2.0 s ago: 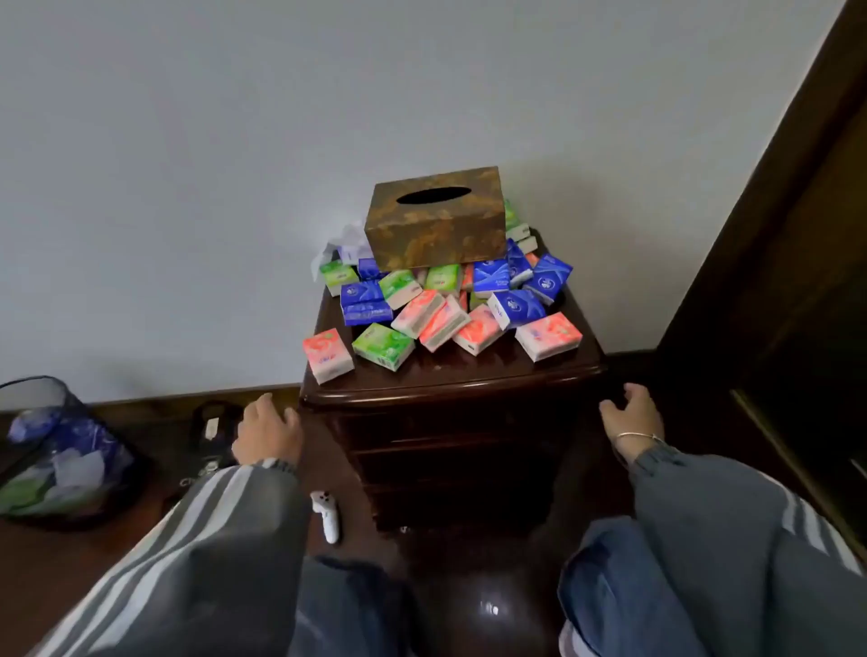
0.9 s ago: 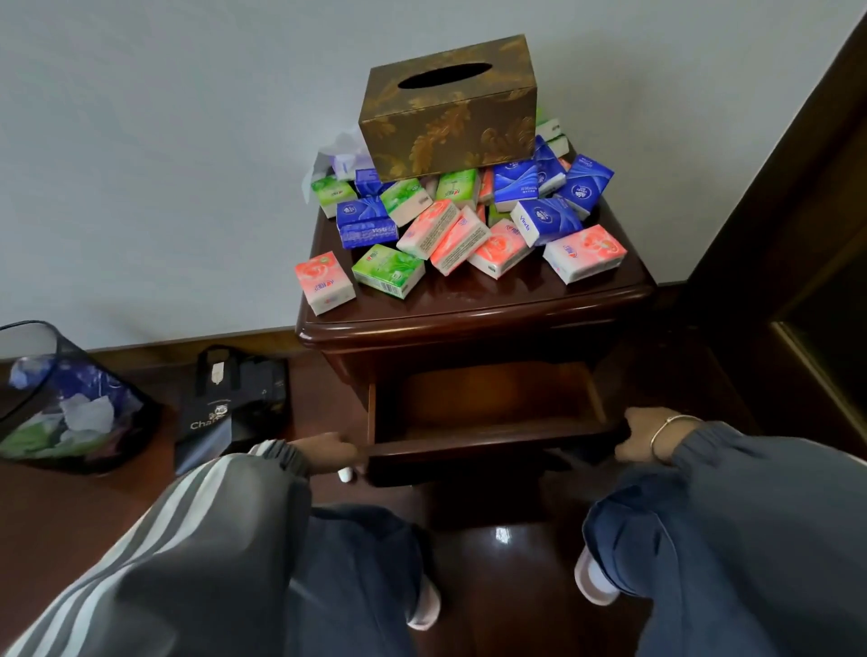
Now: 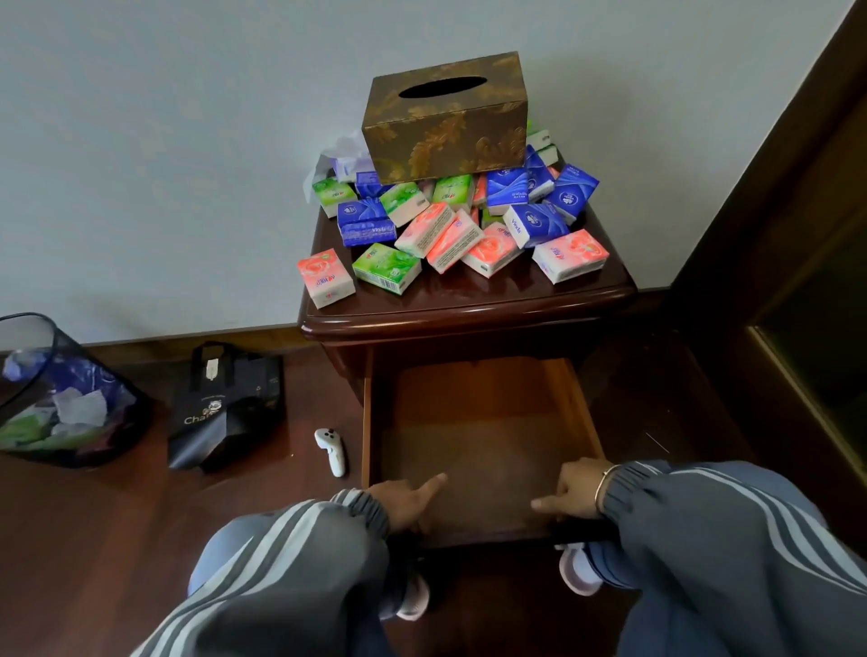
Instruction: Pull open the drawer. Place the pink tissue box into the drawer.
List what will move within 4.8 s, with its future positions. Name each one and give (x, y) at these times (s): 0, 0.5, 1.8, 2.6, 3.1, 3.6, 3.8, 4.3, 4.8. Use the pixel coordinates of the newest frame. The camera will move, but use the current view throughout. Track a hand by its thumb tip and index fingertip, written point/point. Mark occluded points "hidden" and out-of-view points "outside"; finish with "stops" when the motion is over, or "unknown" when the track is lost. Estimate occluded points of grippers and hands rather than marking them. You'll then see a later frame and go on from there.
pair of pink tissue packs: (440, 236) (440, 236) (389, 214) (207, 379) (243, 399) (255, 409) (255, 411) (301, 413) (318, 410)
pink tissue pack: (570, 255) (570, 255) (565, 268) (295, 274) (303, 266) (302, 278) (296, 279) (370, 324) (450, 404)
pink tissue pack: (325, 278) (325, 278) (325, 278) hidden hidden hidden hidden (352, 416) (409, 387)
left hand: (443, 471)/(423, 535) (444, 475)/(424, 484) (408, 221)/(380, 209) (197, 377)/(214, 368) (235, 401)/(258, 391) (246, 410)/(267, 397) (246, 411)/(269, 400) (302, 417)/(318, 408) (320, 413)/(331, 413)
right hand: (527, 498)/(574, 518) (534, 453)/(544, 456) (557, 292)/(561, 258) (302, 299)/(303, 287) (311, 293)/(323, 245) (314, 305)/(316, 251) (316, 302)/(310, 252) (373, 345)/(375, 303) (428, 420)/(455, 402)

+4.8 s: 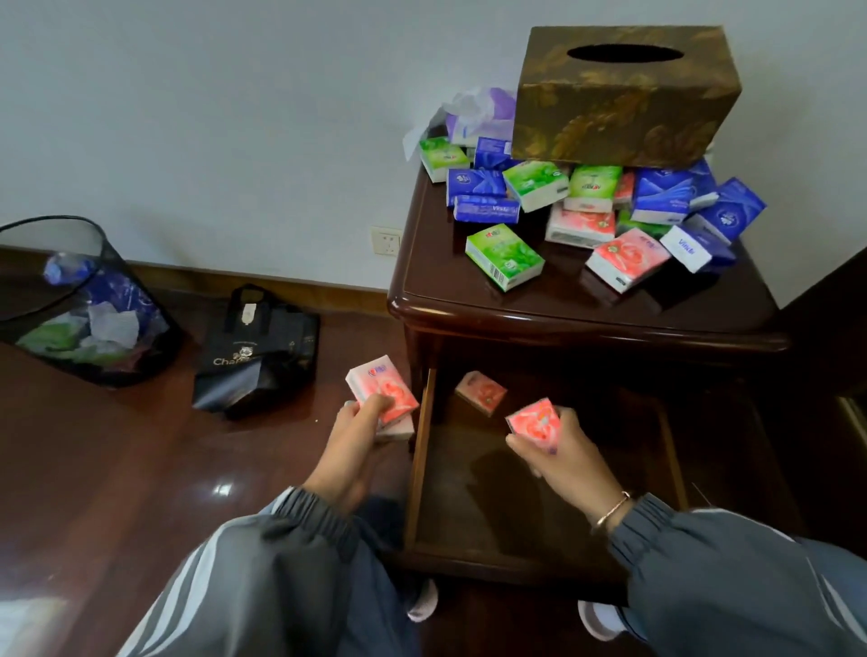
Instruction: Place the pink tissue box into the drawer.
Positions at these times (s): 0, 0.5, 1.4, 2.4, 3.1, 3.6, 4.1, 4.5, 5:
pair of pink tissue packs: (382, 394) (338, 415) (353, 413) (359, 416) (362, 419) (455, 461) (520, 501) (495, 515) (479, 522)
pink tissue pack: (535, 423) (482, 420) (483, 425) (463, 461) (439, 513) stops
pink tissue pack: (481, 392) (481, 392) hidden (440, 482) hidden hidden hidden hidden hidden
left hand: (389, 401)/(395, 402) (344, 417)/(355, 415) (358, 414)/(368, 416) (364, 418)/(370, 423) (367, 418)/(372, 422) (459, 476)/(456, 458) (428, 467)/(401, 453) (427, 477)/(433, 479) (431, 481)/(425, 467)
right hand: (508, 436)/(538, 421) (481, 420)/(489, 411) (486, 433)/(495, 422) (463, 463)/(467, 459) (433, 501)/(444, 500) (460, 432)/(459, 416) (512, 477)/(518, 476) (489, 496)/(506, 485) (475, 520)/(489, 480)

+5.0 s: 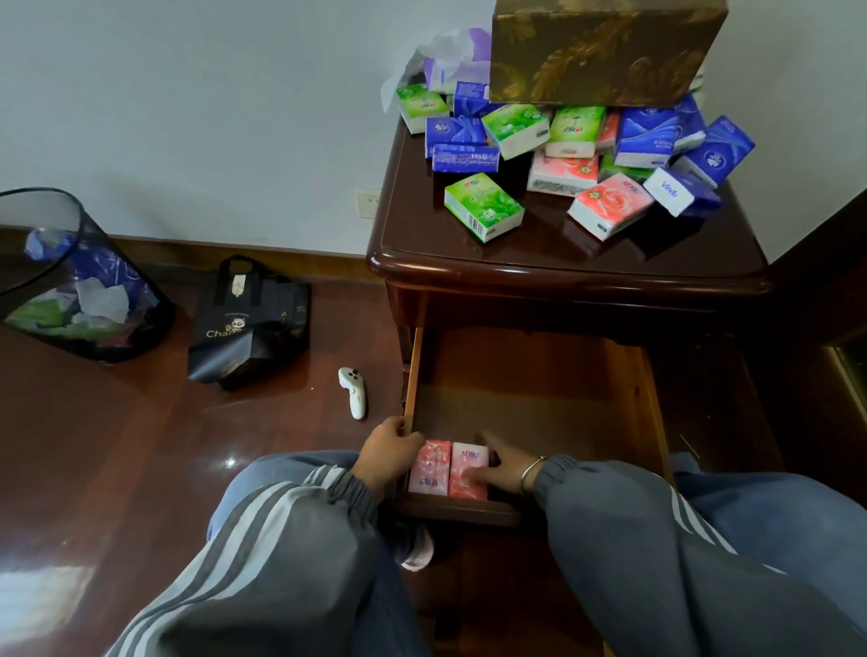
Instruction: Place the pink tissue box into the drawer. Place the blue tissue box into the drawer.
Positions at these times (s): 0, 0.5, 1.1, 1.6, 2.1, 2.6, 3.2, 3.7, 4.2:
pink tissue pack: (611, 205) (611, 205) (620, 202) (577, 176) (427, 203) (406, 198) (437, 248) (496, 256) (465, 260)
pink tissue pack: (562, 173) (562, 173) (562, 173) (563, 171) (564, 169) (558, 193) (570, 205) (520, 276) hidden
blue tissue pack: (681, 192) (681, 192) (680, 193) (679, 203) (688, 201) (688, 201) (688, 201) (688, 201) (664, 206)
left hand: (420, 433)/(415, 422) (398, 318)/(391, 295) (637, 221)/(613, 170) (594, 188)/(566, 135) (453, 215)/(403, 171) (430, 199)/(394, 188) (467, 228)/(426, 229) (516, 223)/(534, 236) (482, 229)/(472, 234)
right hand: (465, 470)/(479, 432) (707, 268)/(738, 232) (648, 240)/(684, 198) (650, 244)/(678, 216) (547, 206)/(562, 162) (556, 221)/(566, 186) (571, 220)/(593, 194) (530, 285)/(516, 231) (629, 225)/(687, 177)

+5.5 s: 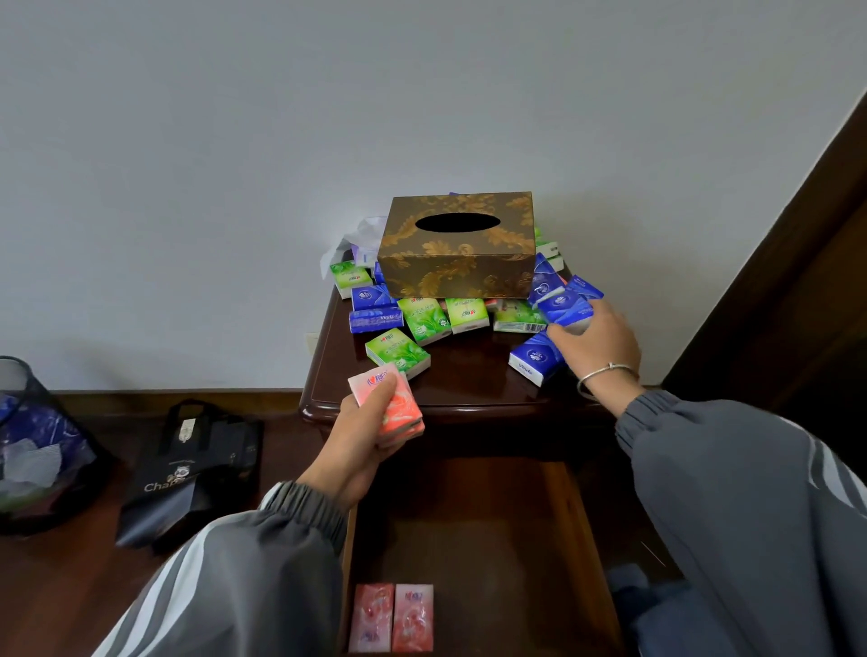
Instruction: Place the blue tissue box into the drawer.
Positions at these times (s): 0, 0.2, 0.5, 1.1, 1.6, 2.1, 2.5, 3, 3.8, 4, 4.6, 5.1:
pink tissue pack: (386, 400) (386, 400) (386, 402) (358, 495) (397, 587) (502, 612) (482, 615) (455, 618) stops
blue tissue pack: (536, 358) (536, 358) (522, 358) (517, 557) (507, 589) (543, 550) (538, 549) (536, 555) (538, 548) (538, 549) (535, 549) (519, 543)
blue tissue pack: (566, 310) (543, 334) (531, 335) (516, 514) (504, 556) (545, 520) (540, 519) (539, 526) (542, 515) (542, 517) (540, 518) (528, 512)
brown and gold tissue box: (458, 245) (458, 245) (458, 245) (458, 245) (458, 245) (458, 245) (458, 245) (458, 245) (463, 280) (456, 281) (410, 292) (409, 299)
left hand: (393, 374)/(393, 378) (394, 375)/(396, 380) (392, 377)/(394, 380) (370, 474)/(378, 462) (417, 570)/(402, 565) (514, 597)/(482, 575) (484, 591)/(479, 549) (513, 428)/(487, 380) (523, 353)/(489, 296) (521, 351)/(483, 294) (499, 340)/(448, 281) (463, 459)/(467, 446)
right hand: (551, 324)/(582, 313) (534, 354)/(564, 343) (508, 358)/(555, 335) (501, 563)/(514, 507) (488, 594)/(508, 554) (529, 552)/(548, 519) (523, 549)/(543, 514) (522, 556)/(544, 520) (520, 545)/(545, 508) (522, 549)/(546, 509) (519, 548)/(544, 508) (503, 549)/(521, 497)

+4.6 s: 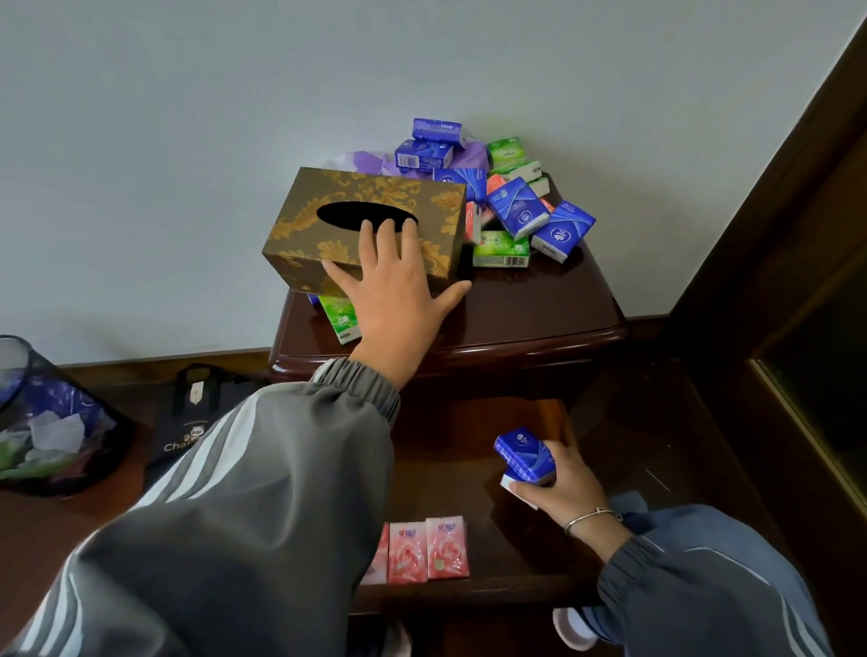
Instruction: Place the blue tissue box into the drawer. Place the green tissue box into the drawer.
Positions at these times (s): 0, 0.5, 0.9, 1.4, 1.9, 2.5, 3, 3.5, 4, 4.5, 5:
blue tissue pack: (522, 485) (498, 481) (457, 509) (440, 505) (509, 559) hidden hidden hidden hidden hidden hidden
blue tissue pack: (524, 455) (504, 451) (467, 476) (454, 483) (492, 521) (485, 546) stops
blue tissue pack: (564, 230) (564, 230) (564, 230) (564, 230) (564, 230) (564, 230) (564, 230) (564, 230) (564, 230) (560, 230) (585, 237)
left hand: (466, 275)/(405, 213) (429, 404)/(434, 391) (443, 472)/(469, 476) (457, 480)/(457, 481) (358, 484)/(334, 466) (363, 504)/(349, 498) (361, 504)/(349, 497) (337, 476)/(326, 474) (372, 294)/(351, 222) (374, 282)/(366, 220) (362, 287)/(357, 234)
right hand: (507, 485)/(534, 445) (484, 488)/(504, 436) (457, 507)/(468, 465) (454, 501)/(454, 483) (491, 530)/(501, 517) (484, 551)/(488, 511) (439, 520)/(441, 523) (462, 495)/(453, 472) (514, 326)/(532, 293) (542, 243)/(580, 209) (505, 228)/(538, 212)

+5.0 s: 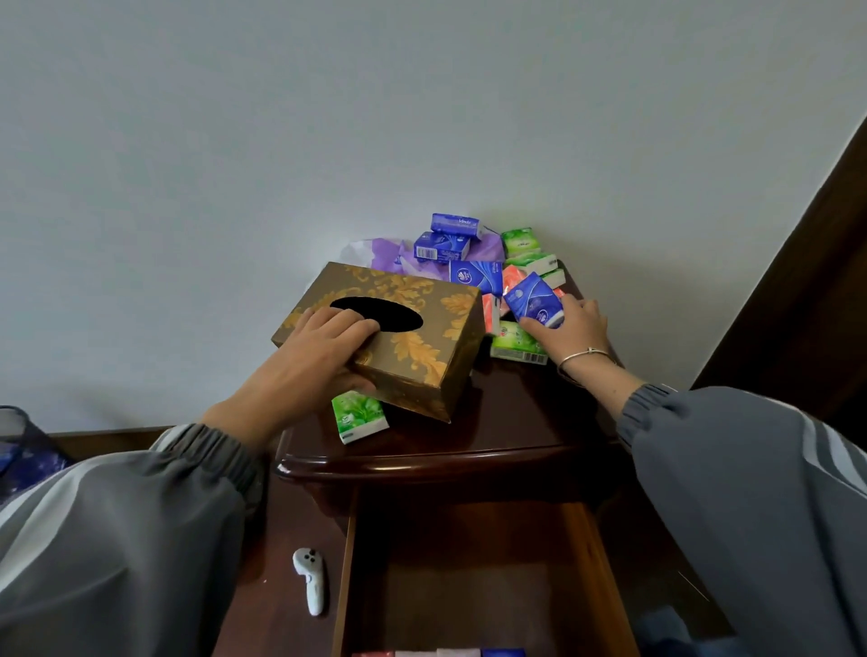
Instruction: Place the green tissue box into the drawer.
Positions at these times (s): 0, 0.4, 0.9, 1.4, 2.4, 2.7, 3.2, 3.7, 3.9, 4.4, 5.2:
brown and gold tissue box: (381, 335) (431, 330) (584, 401) (559, 382) stops
blue tissue pack: (607, 333) (631, 340) (836, 388) (689, 455) (249, 514) (235, 527) (216, 524) (218, 517) (217, 518) (214, 544) (368, 617)
blue tissue pack: (535, 301) (638, 278) (864, 301) (641, 367) (273, 538) (260, 551) (244, 544) (244, 537) (244, 539) (244, 571) (395, 656)
pair of blue tissue packs: hidden hidden (351, 349) (351, 349) (351, 349) (351, 349) (339, 349) (348, 355) (349, 357) (285, 333) (537, 643)
left hand: (379, 387)/(375, 330) (437, 390)/(437, 313) (611, 449)/(597, 388) (556, 361)/(587, 377) (270, 520)/(280, 492) (255, 537)/(267, 502) (239, 534)/(247, 500) (240, 527)/(247, 493) (237, 528)/(247, 496) (242, 559)/(246, 520) (412, 640)/(398, 612)
right hand: (522, 319)/(555, 303) (616, 293)/(632, 291) (823, 314)/(837, 306) (620, 396)/(628, 365) (349, 387)/(390, 352) (359, 391)/(401, 362) (326, 387)/(346, 319) (329, 398)/(351, 318) (333, 398)/(360, 321) (251, 367)/(294, 298) outside/(569, 594)

